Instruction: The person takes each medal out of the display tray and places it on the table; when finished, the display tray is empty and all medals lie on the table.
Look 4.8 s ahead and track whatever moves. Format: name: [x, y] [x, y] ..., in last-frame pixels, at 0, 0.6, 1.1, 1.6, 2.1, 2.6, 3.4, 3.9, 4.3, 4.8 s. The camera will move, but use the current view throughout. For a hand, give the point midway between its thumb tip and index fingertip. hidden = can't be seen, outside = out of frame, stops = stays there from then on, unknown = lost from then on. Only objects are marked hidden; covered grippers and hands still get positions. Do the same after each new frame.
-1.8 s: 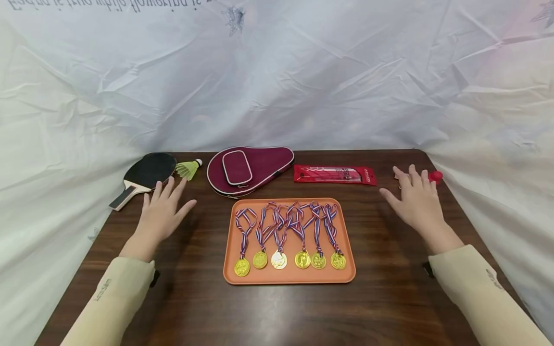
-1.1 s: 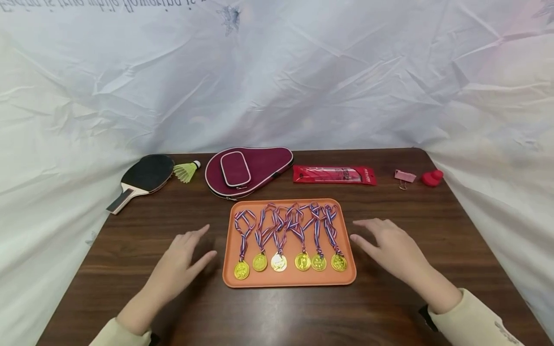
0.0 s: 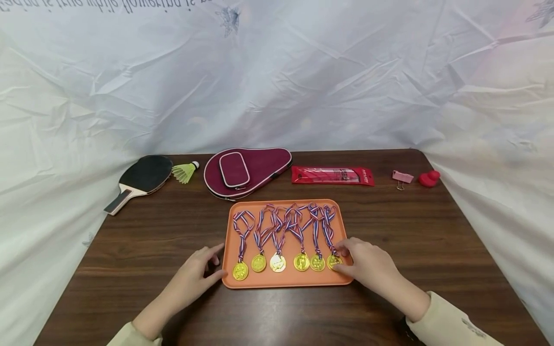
gold medal with striped ribbon: [334, 262] [334, 263] [334, 262] [337, 259] [344, 250] [372, 209] [369, 241] [370, 242] [375, 241] [375, 241]
right hand: [337, 262] [336, 264] [337, 265] [339, 265] [345, 252] [374, 212] [370, 241] [373, 241] [358, 239] [326, 259]

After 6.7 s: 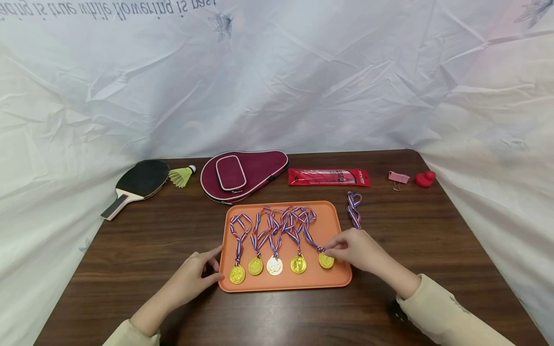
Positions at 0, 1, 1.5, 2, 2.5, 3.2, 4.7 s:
gold medal with striped ribbon: [326, 259] [376, 210] [406, 206] [396, 230] [394, 241] stops
right hand: [328, 254] [385, 206] [417, 202] [406, 225] [401, 238] [392, 232] [303, 259]

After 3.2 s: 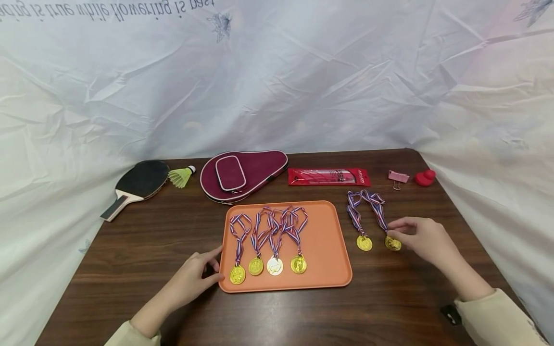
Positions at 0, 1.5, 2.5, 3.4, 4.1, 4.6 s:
gold medal with striped ribbon: [299, 264] [298, 264] [308, 255] [377, 224] [419, 221] [421, 241]
right hand: [392, 232] [303, 259] [312, 250] [388, 222] [428, 219] [430, 236]

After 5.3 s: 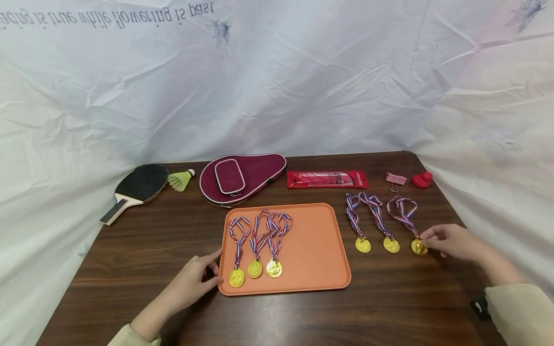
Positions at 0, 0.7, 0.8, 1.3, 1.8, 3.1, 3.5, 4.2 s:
gold medal with striped ribbon: [236, 278] [236, 278] [236, 278] [236, 278] [236, 278] [237, 278] [236, 278] [228, 266]
left hand: [223, 266] [224, 266] [224, 267] [224, 267] [224, 267] [234, 278] [237, 282] [225, 267]
right hand: [425, 244] [385, 228] [373, 230] [340, 227] stops

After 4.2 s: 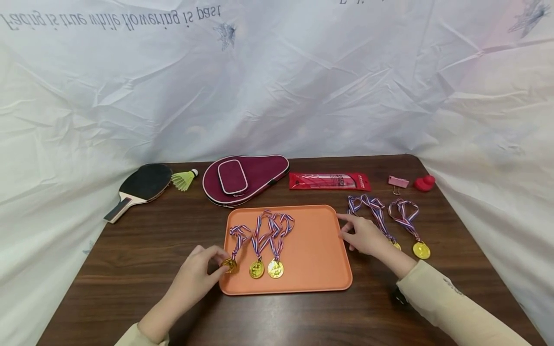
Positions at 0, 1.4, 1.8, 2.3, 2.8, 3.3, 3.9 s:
gold medal with striped ribbon: [230, 265] [191, 259] stops
left hand: [227, 266] [187, 258] [186, 259] [205, 247] [249, 269] [256, 274] [255, 272]

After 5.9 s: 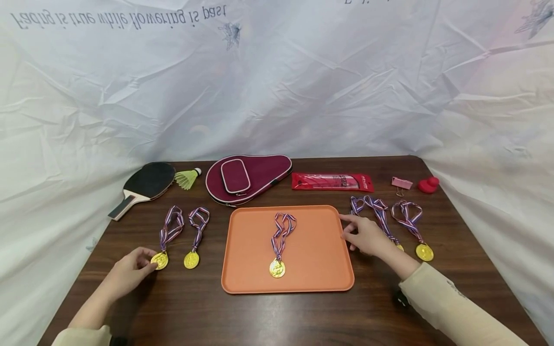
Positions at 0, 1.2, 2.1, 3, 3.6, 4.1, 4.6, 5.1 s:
gold medal with striped ribbon: [277, 268] [277, 268] [279, 270] [275, 263] [247, 248] [185, 233] [135, 232] [131, 255]
left hand: [155, 263] [267, 267] [275, 273] [273, 265] [243, 250] [177, 236] [127, 236] [123, 255]

